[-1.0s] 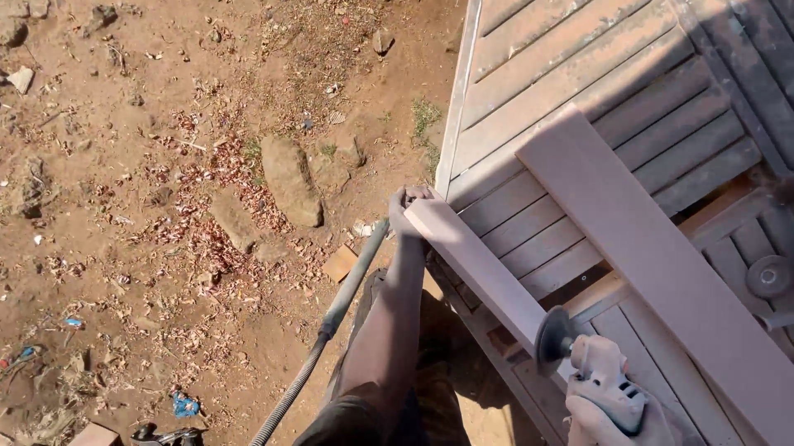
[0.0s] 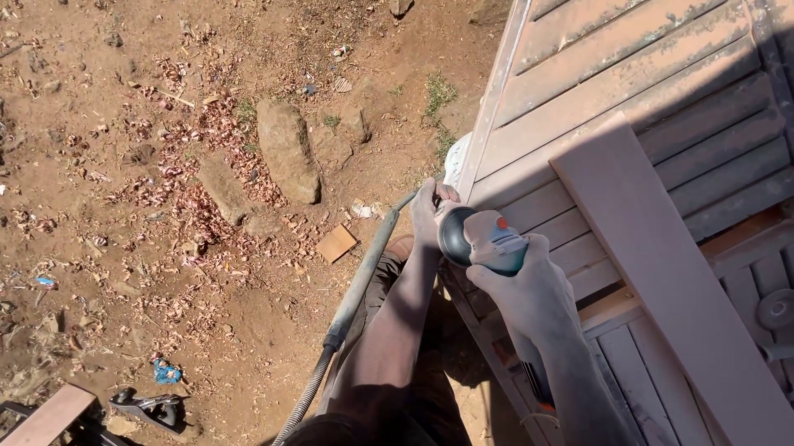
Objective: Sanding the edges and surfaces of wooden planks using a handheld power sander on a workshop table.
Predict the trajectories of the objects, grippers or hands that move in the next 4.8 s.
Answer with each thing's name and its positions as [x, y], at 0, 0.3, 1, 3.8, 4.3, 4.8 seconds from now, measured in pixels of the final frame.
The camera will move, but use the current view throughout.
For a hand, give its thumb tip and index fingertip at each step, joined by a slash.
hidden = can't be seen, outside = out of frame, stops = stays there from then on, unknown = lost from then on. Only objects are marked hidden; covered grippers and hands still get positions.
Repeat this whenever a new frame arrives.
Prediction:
long wooden plank: [546, 334] [558, 353] [576, 392] [578, 396] [584, 378] [588, 345]
handheld disc sander: [493, 248] [542, 316] outside hidden hidden [673, 430]
left hand: [428, 180]/[446, 202] [428, 179]/[442, 200] [414, 182]/[426, 186] [508, 293]/[507, 282] [456, 222]/[450, 188] [458, 158]/[465, 170]
right hand: [473, 270]/[515, 254] [519, 334]/[562, 315] outside unknown

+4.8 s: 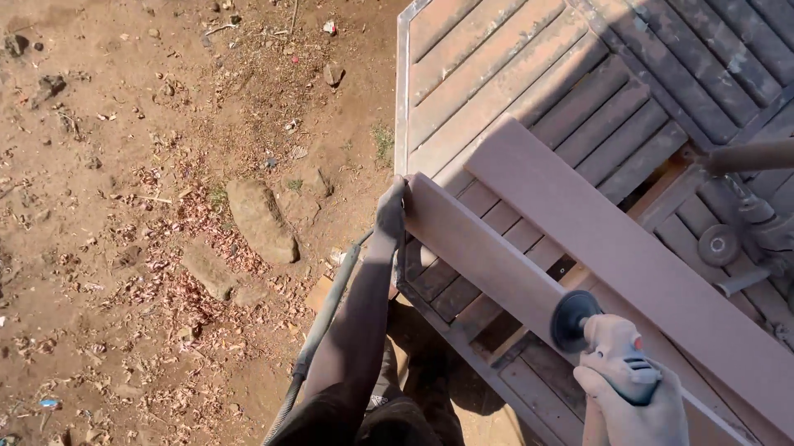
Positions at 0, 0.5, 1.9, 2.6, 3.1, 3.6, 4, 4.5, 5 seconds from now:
long wooden plank: [558, 316] [550, 296] [581, 337] [642, 369] [630, 377] [621, 381] [607, 376] [589, 364] [576, 354]
handheld disc sander: [618, 359] [467, 197] outside outside outside [659, 390] [726, 429] outside outside
left hand: [396, 178]/[407, 187] [388, 161]/[421, 159] [399, 179]/[410, 175] [522, 308]/[543, 261] [512, 312]/[550, 291] [511, 317]/[552, 294] [497, 315]/[536, 286] unknown
right hand: [571, 388]/[636, 368] [445, 214]/[492, 191] outside outside outside [641, 400]/[672, 408] [706, 437]/outside outside outside

